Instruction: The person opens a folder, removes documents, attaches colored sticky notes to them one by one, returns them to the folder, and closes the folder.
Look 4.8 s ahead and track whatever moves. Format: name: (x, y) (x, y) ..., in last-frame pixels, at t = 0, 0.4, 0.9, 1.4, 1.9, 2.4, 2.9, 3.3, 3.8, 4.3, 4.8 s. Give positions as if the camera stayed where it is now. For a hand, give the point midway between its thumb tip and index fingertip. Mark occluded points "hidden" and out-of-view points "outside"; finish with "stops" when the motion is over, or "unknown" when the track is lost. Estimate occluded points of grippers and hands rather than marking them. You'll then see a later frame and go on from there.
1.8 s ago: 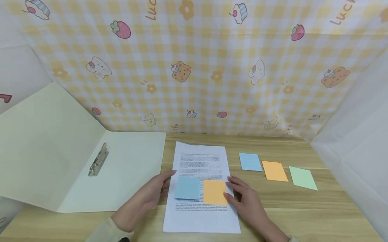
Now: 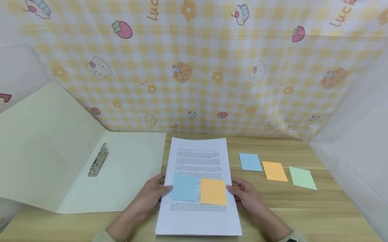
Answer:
printed paper stack with blue and orange sticky notes: (199, 183) (200, 182) (198, 183) (198, 184) (201, 183) (198, 185) (194, 185) (198, 183) (206, 181) (193, 176) hidden
pale green folder with metal clip: (87, 163) (87, 163) (87, 164) (92, 166) (100, 167) (107, 168) (111, 171) (116, 170) (129, 169) (133, 169) (133, 167)
left hand: (168, 179) (136, 178) (110, 188) (115, 192) unknown
right hand: (223, 184) (225, 183) (222, 184) (223, 184) (224, 184) (223, 184) (219, 182) (210, 193) (188, 203) (175, 193) unknown

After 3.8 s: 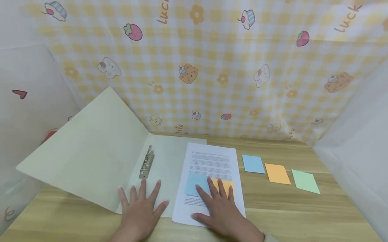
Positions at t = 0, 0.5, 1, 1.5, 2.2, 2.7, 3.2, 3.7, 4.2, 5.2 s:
printed paper stack with blue and orange sticky notes: (210, 180) (196, 175) hidden hidden (182, 170) hidden hidden hidden hidden hidden
pale green folder with metal clip: (136, 166) (139, 166) (139, 165) (141, 165) (139, 164) (140, 163) (137, 171) (137, 171) (138, 170) (140, 156)
left hand: (162, 193) (154, 191) (143, 192) (145, 189) (149, 191) (145, 173) (145, 155) (150, 149) (151, 149) (139, 165)
right hand: (191, 201) (179, 191) unknown

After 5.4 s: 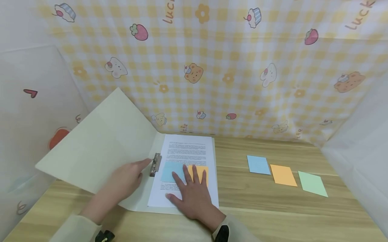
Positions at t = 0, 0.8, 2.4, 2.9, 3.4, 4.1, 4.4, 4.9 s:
pale green folder with metal clip: (144, 155) (144, 162) hidden hidden (153, 165) (187, 172) (192, 172) (192, 172)
left hand: (142, 168) (148, 181) unknown

